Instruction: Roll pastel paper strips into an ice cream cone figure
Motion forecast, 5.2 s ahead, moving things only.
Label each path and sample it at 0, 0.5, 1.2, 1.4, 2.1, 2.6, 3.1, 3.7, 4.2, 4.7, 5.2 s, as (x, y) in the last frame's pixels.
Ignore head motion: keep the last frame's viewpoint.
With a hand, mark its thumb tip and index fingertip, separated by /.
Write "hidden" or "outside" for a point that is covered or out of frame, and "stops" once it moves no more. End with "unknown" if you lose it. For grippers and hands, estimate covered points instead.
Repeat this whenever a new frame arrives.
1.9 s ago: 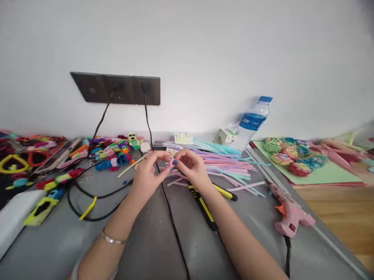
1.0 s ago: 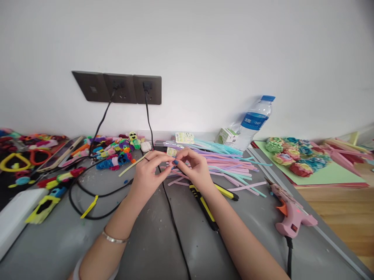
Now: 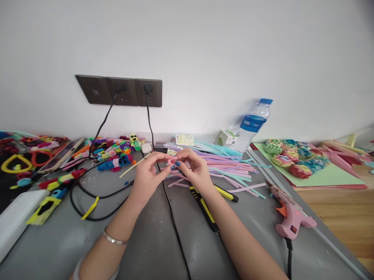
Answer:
pink hot glue gun: (290, 212) (290, 212) (290, 212) (290, 212) (290, 212) (290, 212) (319, 210) (354, 209) (249, 150) (220, 168) (219, 169)
right hand: (176, 161)/(175, 161) (178, 159)/(178, 162) (178, 161)/(180, 164) (179, 160)/(180, 163) (177, 161)/(178, 164) (198, 151)/(193, 154) unknown

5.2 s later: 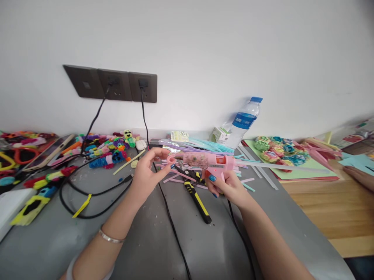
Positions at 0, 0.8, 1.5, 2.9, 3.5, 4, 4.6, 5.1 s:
pink hot glue gun: (213, 163) (212, 164) (243, 157) (269, 200) stops
right hand: (209, 174)/(202, 182) (207, 175)/(216, 193) (245, 167)/(227, 175) (224, 163)/(221, 165) (177, 149)/(175, 151) (179, 152)/(177, 155) (180, 155)/(179, 159) (180, 156)/(182, 161)

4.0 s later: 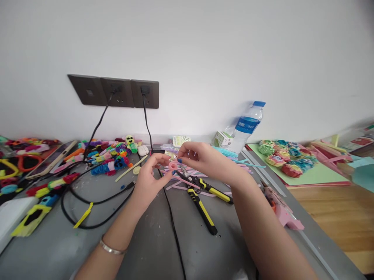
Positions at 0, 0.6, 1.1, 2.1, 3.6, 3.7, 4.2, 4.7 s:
right hand: (182, 159)/(181, 162) (183, 162)/(182, 166) (184, 163)/(186, 168) stops

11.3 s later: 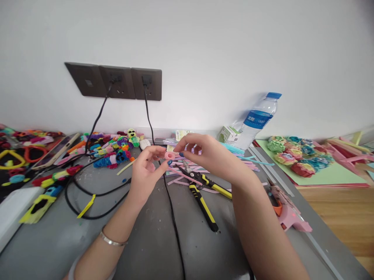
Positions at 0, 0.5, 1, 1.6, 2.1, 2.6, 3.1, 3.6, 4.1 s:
right hand: (186, 152)/(175, 156) (185, 152)/(171, 156) (184, 152)/(171, 157) (182, 152)/(169, 157) (176, 151)/(169, 155) (168, 155)/(168, 155) (168, 150)/(169, 152) (167, 152)/(167, 157) (166, 154)/(167, 158)

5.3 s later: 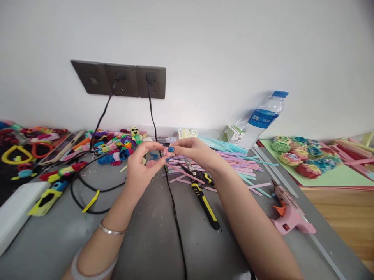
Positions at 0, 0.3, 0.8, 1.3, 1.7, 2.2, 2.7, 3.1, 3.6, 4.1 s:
left hand: (166, 156)/(164, 147) (165, 156)/(165, 149) (165, 155)/(166, 150) (165, 155)/(164, 151) (163, 149)/(161, 144) (161, 148)/(161, 145) (161, 148)/(160, 144) (161, 148)/(159, 146) (161, 147)/(157, 143) (161, 147)/(156, 144)
right hand: (169, 150)/(169, 155) (169, 147)/(170, 153) (167, 146)/(171, 153) (166, 149)/(170, 155) (174, 144)/(175, 152) (167, 149)/(161, 149) stops

